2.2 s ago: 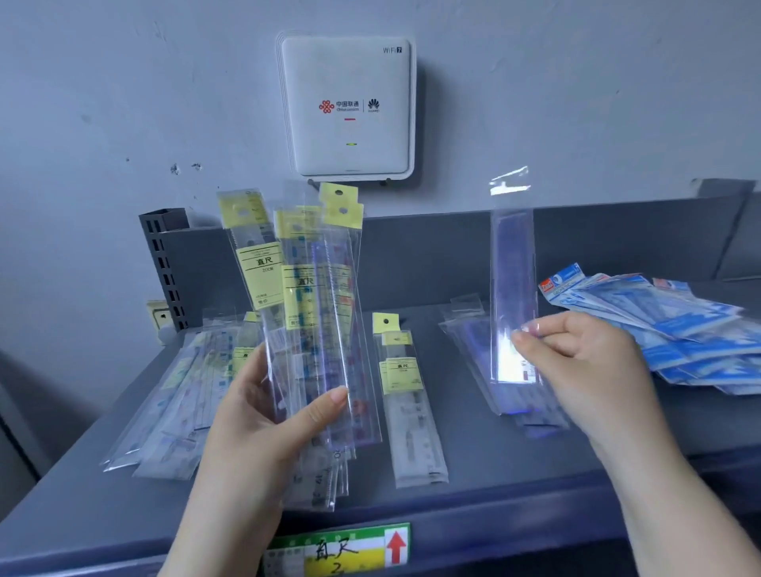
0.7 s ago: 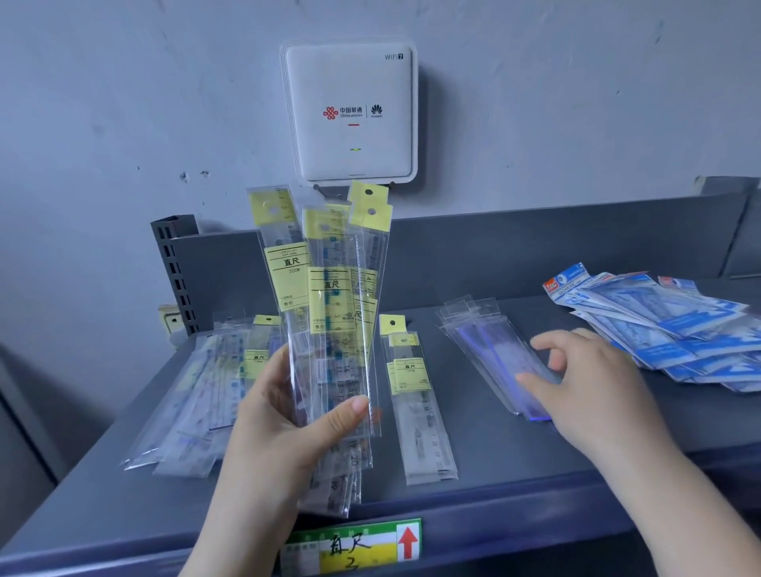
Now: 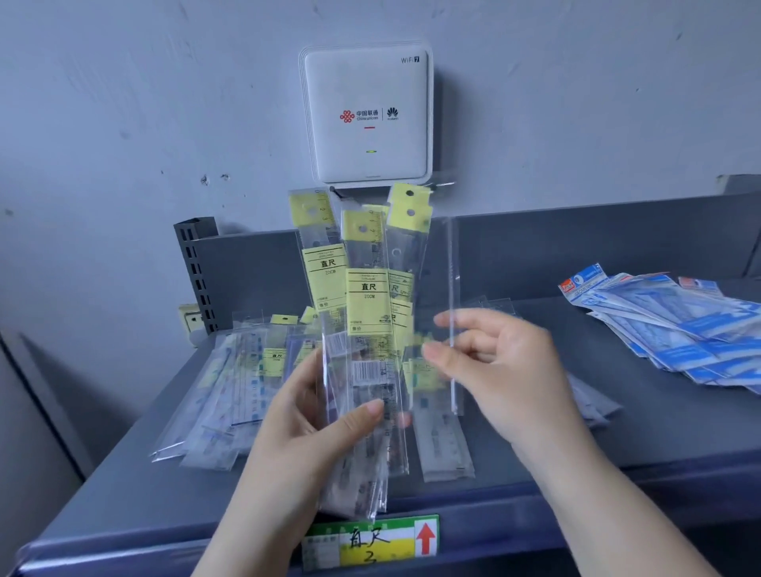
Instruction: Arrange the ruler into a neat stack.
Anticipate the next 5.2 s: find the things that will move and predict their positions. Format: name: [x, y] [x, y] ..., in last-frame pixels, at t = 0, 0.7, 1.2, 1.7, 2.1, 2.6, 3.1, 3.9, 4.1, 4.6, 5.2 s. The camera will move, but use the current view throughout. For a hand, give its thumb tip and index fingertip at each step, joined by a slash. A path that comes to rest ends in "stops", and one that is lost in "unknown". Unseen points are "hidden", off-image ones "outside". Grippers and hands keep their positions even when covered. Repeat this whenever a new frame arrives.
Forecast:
bunch of packaged rulers: [360, 345] [358, 341] [340, 348] [331, 340] [337, 334] [351, 348] [321, 338] [349, 346] [343, 340] [335, 344] [338, 338]
clear ruler with yellow label: [369, 333] [371, 329] [390, 317] [485, 298] [416, 410] [413, 410] [413, 410] hidden hidden hidden hidden
clear ruler with yellow label: [329, 303] [328, 304] [319, 313] [295, 318] [307, 312] [342, 303] [442, 321] hidden hidden hidden hidden
purple ruler in clear sleeve: hidden hidden hidden hidden hidden [300, 323] [265, 318] [339, 306] [378, 263] [517, 355] hidden
clear ruler with yellow label: hidden hidden hidden [355, 339] [356, 333] [368, 336] [333, 332] [359, 334] [359, 328] [349, 332] [382, 307]
left hand: [390, 424]/[358, 339] [395, 421]/[371, 345] [370, 395]/[355, 338] [353, 376]/[319, 335] [370, 392]/[318, 336] [373, 406]/[334, 323] [362, 385]/[312, 335] [367, 408]/[337, 324] [372, 398]/[327, 326] [357, 397]/[310, 331] [368, 390]/[326, 321]
right hand: [416, 343]/[427, 325] [440, 357]/[451, 353] [405, 338]/[427, 305] [493, 314]/[498, 292] [403, 368]/[418, 379] [380, 340]/[384, 361] [455, 354]/[451, 354] [354, 334]/[370, 330] [395, 309]/[398, 313] [552, 359]/[562, 369] [381, 332]/[376, 326]

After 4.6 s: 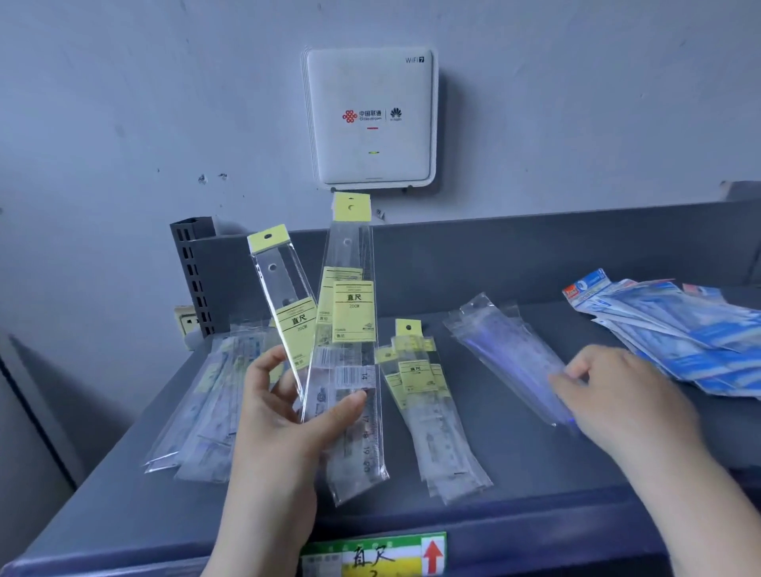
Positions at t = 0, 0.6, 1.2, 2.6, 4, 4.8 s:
bunch of packaged rulers: [339, 351] [342, 345] [312, 341] [389, 353] hidden hidden
bunch of packaged rulers: hidden hidden hidden hidden [263, 394] [243, 370]
clear ruler with yellow label: [353, 339] [388, 314] [431, 409] hidden hidden hidden
left hand: [362, 407]/[312, 338] [373, 400]/[330, 328] [328, 378]/[281, 343] [389, 392]/[384, 364] [240, 400]/[241, 357] [241, 366]/[210, 295]
right hand: [560, 367]/[570, 378] [387, 339]/[381, 333] [420, 391]/[433, 376] [388, 402]/[386, 357] [254, 393]/[283, 358] [252, 386]/[260, 335]

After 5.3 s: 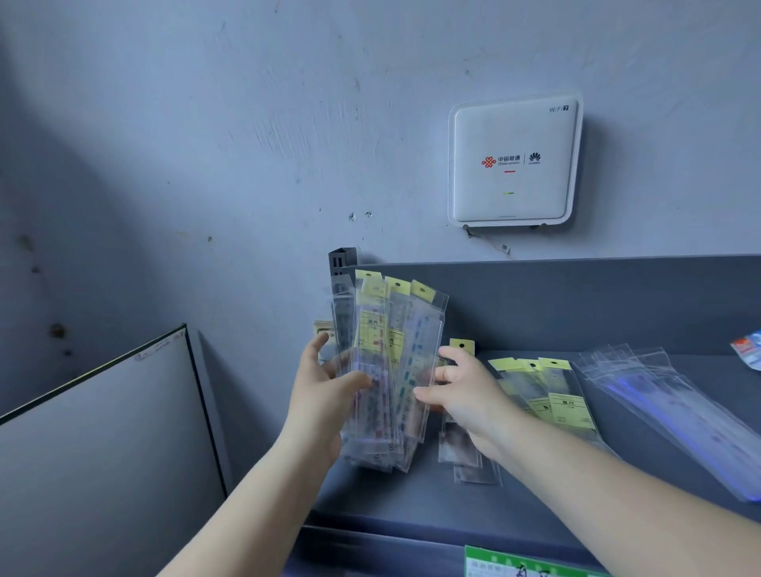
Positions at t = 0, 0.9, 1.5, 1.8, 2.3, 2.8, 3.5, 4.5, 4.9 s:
bunch of packaged rulers: [386, 369] [442, 346] [534, 383] [565, 382] [570, 389] [502, 387] [480, 385] [487, 382] [495, 381]
purple ruler in clear sleeve: hidden hidden [589, 365] [727, 356] [737, 389] [750, 430] stops
clear ruler with yellow label: hidden hidden [529, 371] [557, 366] [565, 373] [508, 365] [586, 445] hidden hidden
clear ruler with yellow label: hidden hidden hidden hidden hidden hidden [479, 378] [583, 437] hidden
patterned ruler in clear sleeve: hidden hidden [493, 343] [524, 349] [529, 355] [464, 354] [449, 357] [456, 357] [466, 357]
left hand: [368, 378]/[331, 329] [448, 377]/[398, 318] [547, 416]/[492, 338] [573, 411]/[517, 332] [588, 421]/[525, 338] [501, 417]/[458, 335] [482, 408]/[437, 339] [500, 418]/[453, 337] [513, 418]/[464, 336]
right hand: [411, 394]/[435, 346] [450, 397]/[467, 327] [588, 399]/[594, 365] [735, 407]/[741, 382] [614, 460]/[622, 392] [527, 425]/[532, 379] [615, 434]/[604, 407] [601, 447]/[609, 421] [503, 440]/[518, 396]

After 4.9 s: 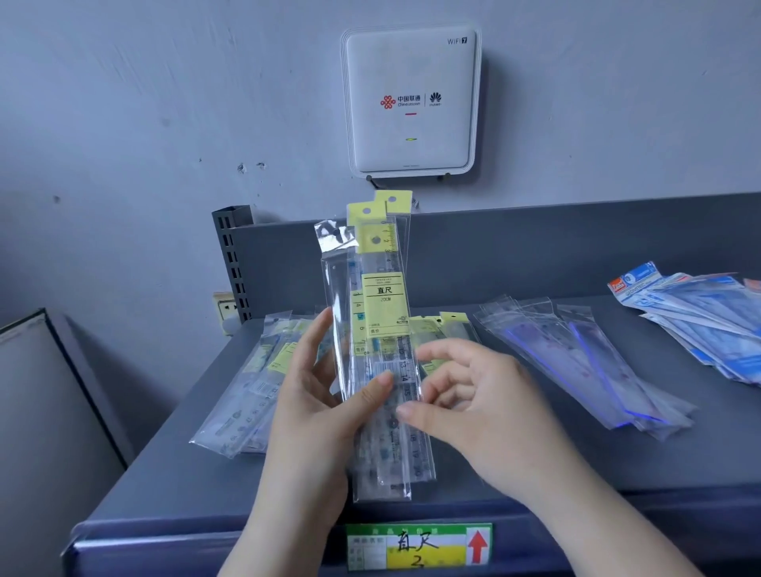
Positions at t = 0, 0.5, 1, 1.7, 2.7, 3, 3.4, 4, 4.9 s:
bunch of packaged rulers: [378, 345] [370, 339] [385, 341] [417, 333] [352, 334] [371, 332] [415, 316] [443, 323] [373, 335]
clear ruler with yellow label: [389, 339] [478, 341] hidden hidden hidden hidden hidden hidden hidden
patterned ruler in clear sleeve: [347, 321] [346, 323] [368, 325] [593, 329] hidden hidden hidden hidden hidden
clear ruler with yellow label: hidden [368, 335] [386, 343] [412, 330] [470, 340] [469, 395] hidden hidden hidden
purple ruler in clear sleeve: hidden hidden hidden hidden [362, 353] [393, 352] [536, 311] [573, 335] [629, 369]
clear ruler with yellow label: hidden hidden hidden [421, 303] [345, 321] [363, 319] [414, 312] [464, 316] [450, 396]
purple ruler in clear sleeve: hidden hidden hidden hidden hidden [350, 327] [411, 323] [442, 322] [376, 335]
left hand: [395, 382]/[347, 298] [381, 373]/[327, 301] [412, 383]/[356, 299] [435, 384]/[392, 294] [360, 379]/[310, 299] [390, 380]/[330, 297] [416, 368]/[385, 293] [453, 372]/[410, 294] [403, 359]/[368, 316]
right hand: [386, 406]/[402, 358] [482, 380]/[492, 356] [373, 406]/[406, 344] [597, 359]/[624, 353] [469, 380]/[479, 360] [448, 383]/[463, 364] [522, 359]/[530, 337] [535, 351]/[542, 337] [451, 354]/[462, 335]

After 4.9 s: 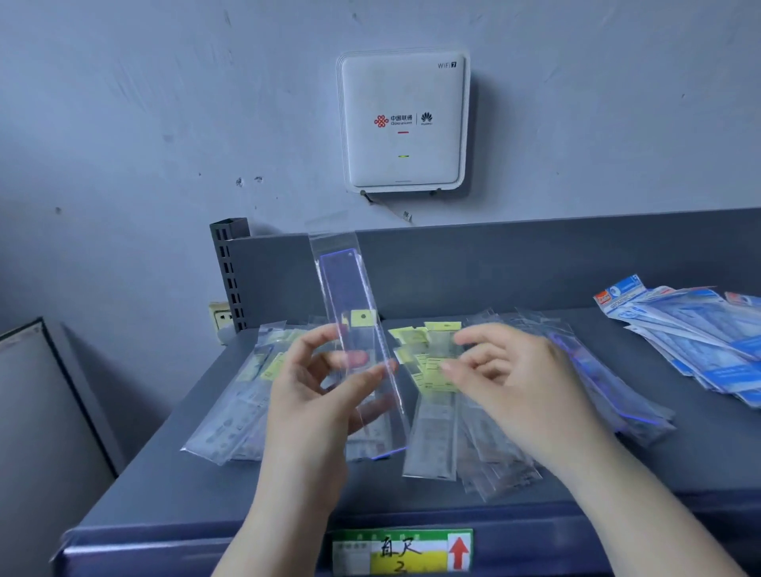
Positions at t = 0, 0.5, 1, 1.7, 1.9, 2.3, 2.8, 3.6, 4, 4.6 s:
bunch of packaged rulers: hidden hidden [289, 393] [286, 382] [277, 367] [288, 315] [361, 329] [326, 325] [348, 330] [391, 329]
purple ruler in clear sleeve: [359, 345] [564, 317] [572, 375] hidden hidden hidden hidden hidden hidden hidden
clear ruler with yellow label: hidden hidden [354, 375] [302, 375] [294, 360] [300, 296] [409, 268] [450, 306] hidden hidden
patterned ruler in clear sleeve: hidden hidden hidden hidden hidden hidden hidden [343, 331] [365, 330] [554, 283]
patterned ruler in clear sleeve: hidden hidden hidden hidden hidden hidden hidden hidden [322, 317] [374, 317]
left hand: [388, 368]/[355, 326] [403, 354]/[393, 309] [265, 367]/[254, 332] [283, 404]/[281, 342] [277, 390]/[270, 330] [296, 362]/[258, 308] [403, 396]/[376, 343] [348, 364]/[328, 324] [380, 389]/[352, 340] [420, 393]/[384, 318]
right hand: [434, 364]/[445, 346] [585, 359]/[594, 344] [387, 382]/[396, 355] [271, 407]/[295, 362] [263, 391]/[287, 345] [285, 378]/[329, 273] [401, 346]/[396, 352] [501, 363]/[483, 333] [409, 387]/[417, 345] [566, 339]/[580, 333]

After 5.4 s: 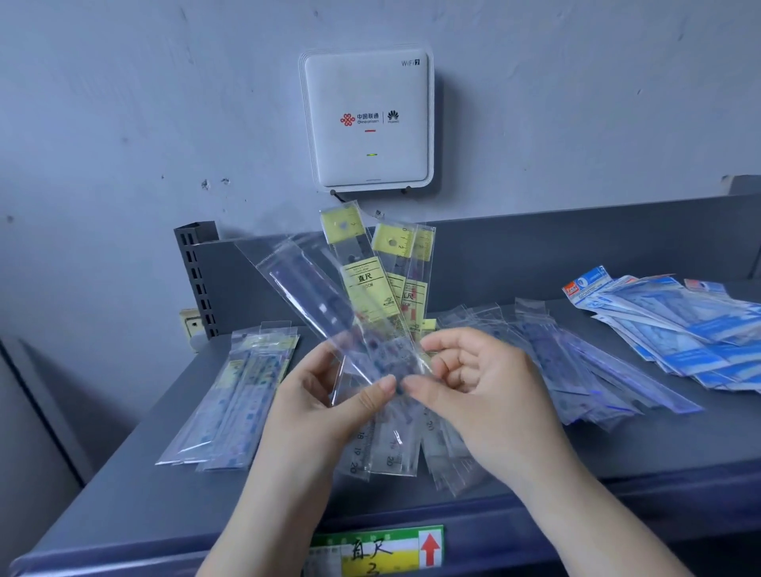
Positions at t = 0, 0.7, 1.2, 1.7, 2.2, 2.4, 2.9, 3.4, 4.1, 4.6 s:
bunch of packaged rulers: [369, 333] [398, 341] [390, 349] [392, 337] [415, 335] [396, 340] [313, 343] [364, 344] [348, 350] [413, 347]
patterned ruler in clear sleeve: [351, 315] [544, 354] hidden hidden hidden hidden hidden hidden hidden hidden
purple ruler in clear sleeve: [321, 309] [348, 309] [340, 312] [544, 285] hidden hidden hidden hidden hidden hidden
clear ruler with yellow label: [376, 309] [407, 312] [387, 324] [390, 315] [414, 310] [397, 309] [443, 353] hidden hidden hidden
clear ruler with yellow label: hidden hidden hidden hidden hidden [375, 333] [296, 337] [349, 332] [446, 395] hidden
purple ruler in clear sleeve: hidden hidden hidden hidden hidden hidden [329, 330] [371, 313] [353, 335] [488, 289]
left hand: [398, 397]/[381, 335] [429, 408]/[407, 330] [408, 414]/[387, 345] [407, 386]/[379, 326] [429, 398]/[403, 324] [417, 396]/[386, 329] [334, 389]/[307, 338] [400, 390]/[359, 346] [369, 386]/[357, 339] [421, 368]/[428, 347]
right hand: [395, 380]/[411, 352] [546, 353]/[573, 335] [412, 373]/[422, 355] [585, 321]/[588, 352] [460, 379]/[491, 338] [402, 385]/[416, 336] [443, 381]/[447, 356] [358, 415]/[387, 384] [436, 391]/[463, 353] [495, 360]/[506, 352]

